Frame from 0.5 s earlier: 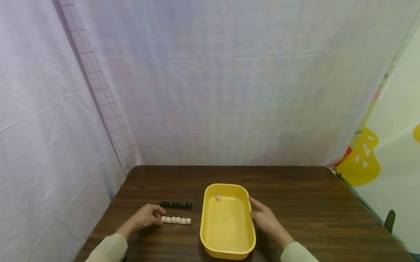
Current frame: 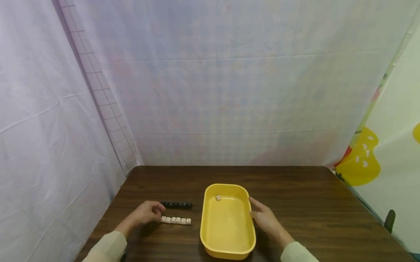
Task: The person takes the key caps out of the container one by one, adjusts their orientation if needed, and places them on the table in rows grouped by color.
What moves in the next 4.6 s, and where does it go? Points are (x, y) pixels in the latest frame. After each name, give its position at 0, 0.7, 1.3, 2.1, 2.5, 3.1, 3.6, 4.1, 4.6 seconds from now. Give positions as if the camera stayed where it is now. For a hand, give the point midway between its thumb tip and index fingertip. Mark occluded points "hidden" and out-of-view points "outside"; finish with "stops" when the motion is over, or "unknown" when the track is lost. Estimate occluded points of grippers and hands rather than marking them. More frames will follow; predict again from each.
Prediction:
white key cap: (219, 197) (219, 197) hidden hidden hidden hidden hidden (212, 182) (183, 186)
left hand: (170, 213) (223, 173) (231, 188) (230, 199) (232, 201) (233, 200) (236, 190) (221, 181) (191, 184)

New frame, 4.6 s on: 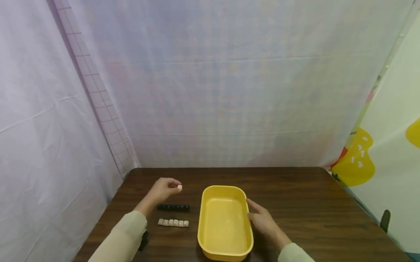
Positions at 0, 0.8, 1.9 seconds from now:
white key cap: (180, 188) (155, 215) (156, 221)
left hand: (188, 186) (163, 215) (164, 218)

